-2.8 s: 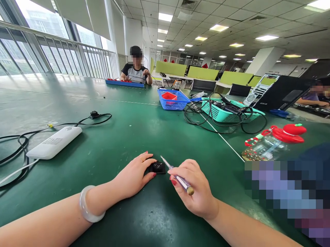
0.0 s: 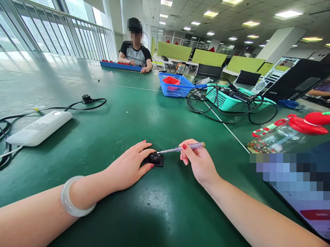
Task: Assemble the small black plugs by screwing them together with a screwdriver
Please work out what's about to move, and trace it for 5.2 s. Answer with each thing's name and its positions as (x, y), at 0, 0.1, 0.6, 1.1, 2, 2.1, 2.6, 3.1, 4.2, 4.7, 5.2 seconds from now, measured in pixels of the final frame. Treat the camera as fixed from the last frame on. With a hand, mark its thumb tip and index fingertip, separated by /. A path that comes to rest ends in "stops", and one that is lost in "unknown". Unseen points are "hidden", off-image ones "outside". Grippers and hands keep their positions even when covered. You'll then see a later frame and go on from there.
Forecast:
clear-handled screwdriver: (181, 149) (181, 148) (181, 147) (185, 150) (187, 152) (186, 152) (185, 150) (181, 149) (182, 182) (172, 191) (174, 194)
right hand: (183, 143)/(181, 149) (183, 143)/(181, 148) (190, 138)/(186, 145) (194, 142)/(190, 148) (194, 148)/(189, 152) (194, 148)/(190, 152) (190, 144)/(187, 149) (187, 141)/(186, 152) (184, 189)/(176, 190) (173, 199)/(164, 197) (176, 202)/(167, 198)

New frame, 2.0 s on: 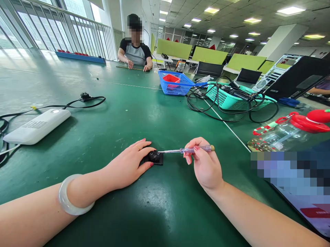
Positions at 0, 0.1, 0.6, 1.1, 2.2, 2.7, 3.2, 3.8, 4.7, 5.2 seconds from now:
clear-handled screwdriver: (186, 150) (186, 150) (184, 148) (181, 147) (182, 181) (171, 189) (173, 192) (176, 191) (177, 186) (178, 184)
right hand: (194, 145)/(189, 150) (194, 145)/(189, 150) (190, 142)/(186, 147) (186, 138)/(186, 150) (183, 187)/(175, 188) (172, 197)/(163, 195) (175, 200)/(166, 197) (178, 199)/(171, 195) (176, 189)/(171, 187) (178, 189)/(172, 187)

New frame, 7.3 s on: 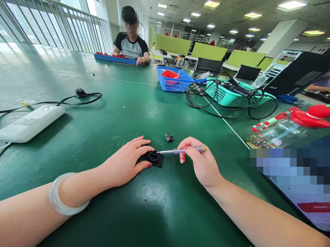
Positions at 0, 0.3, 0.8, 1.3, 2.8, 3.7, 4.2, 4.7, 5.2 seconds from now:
clear-handled screwdriver: (181, 151) (182, 151) (183, 156) (188, 157) (182, 158) (180, 159) (187, 156) (183, 158) (176, 158)
black plug base with round socket: (154, 157) (154, 157) (154, 157) hidden (153, 156) (153, 155) (153, 156) (156, 154) (146, 156)
black square plug frame: (154, 160) (154, 160) (154, 160) hidden (154, 159) (153, 158) (153, 159) (154, 157) (147, 158)
right hand: (185, 148)/(181, 153) (186, 147)/(182, 152) (183, 152)/(179, 159) (190, 145)/(186, 156) (180, 156)/(177, 163) (175, 156)/(174, 162) (190, 144)/(184, 158) (180, 155)/(177, 163) (174, 161)/(171, 162)

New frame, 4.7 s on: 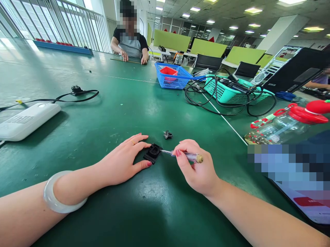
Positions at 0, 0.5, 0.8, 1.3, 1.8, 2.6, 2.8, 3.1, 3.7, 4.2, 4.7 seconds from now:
clear-handled screwdriver: (181, 154) (174, 155) (179, 153) (177, 154) (176, 155) (173, 160) (171, 162) stops
black plug base with round socket: (154, 151) (144, 153) (144, 152) (151, 153) (149, 152) (147, 151) (146, 151) (147, 148) stops
black square plug frame: (152, 154) (145, 155) (144, 155) (150, 155) (150, 155) (149, 154) (148, 153) (148, 149) stops
left hand: (152, 162)/(151, 148) (152, 166)/(152, 140) (153, 165)/(151, 140) (153, 166)/(152, 148) (152, 165)/(151, 149) (150, 162)/(149, 148) (150, 160)/(150, 146) (149, 155)/(151, 141) (149, 152)/(151, 138) (148, 153)/(151, 139) (150, 154)/(150, 133)
right hand: (178, 151)/(175, 159) (171, 157)/(168, 158) (181, 148)/(176, 156) (174, 152)/(172, 158) (173, 155)/(170, 160) (171, 164)/(167, 165) (170, 166)/(166, 168) (168, 165)/(165, 166) (170, 164)/(166, 163) (170, 164)/(166, 164) (170, 164)/(167, 166)

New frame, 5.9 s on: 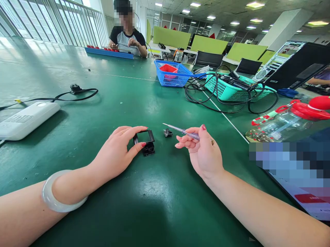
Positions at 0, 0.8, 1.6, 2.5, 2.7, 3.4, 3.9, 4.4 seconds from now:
clear-handled screwdriver: (188, 134) (190, 134) (187, 136) (186, 136) (186, 136) (185, 137) (185, 144) (187, 141)
black square plug frame: (144, 137) (138, 140) hidden hidden hidden hidden hidden hidden
left hand: (144, 142)/(145, 129) (141, 143)/(140, 132) (149, 152)/(150, 135) unknown
right hand: (202, 124)/(187, 133) (209, 121)/(194, 133) (209, 123)/(197, 137) (207, 124)/(196, 138) (207, 125)/(197, 138) (208, 123)/(197, 139) (187, 138)/(178, 150) (189, 135)/(184, 148)

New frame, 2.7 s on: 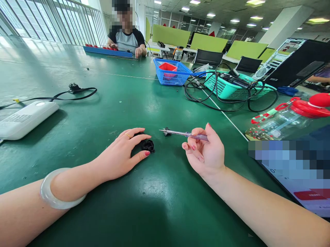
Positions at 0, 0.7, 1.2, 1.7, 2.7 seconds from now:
clear-handled screwdriver: (186, 134) (185, 135) (184, 142) (186, 139) (174, 155)
small black plug insert with metal contacts: (167, 132) (167, 132) (167, 132) (167, 132) (152, 152)
black plug base with round socket: (147, 145) (147, 145) (147, 145) (147, 146) (139, 144)
right hand: (206, 123)/(196, 136) (207, 120)/(196, 137) (186, 136)/(178, 148) (188, 133)/(183, 146) (171, 154)/(167, 166)

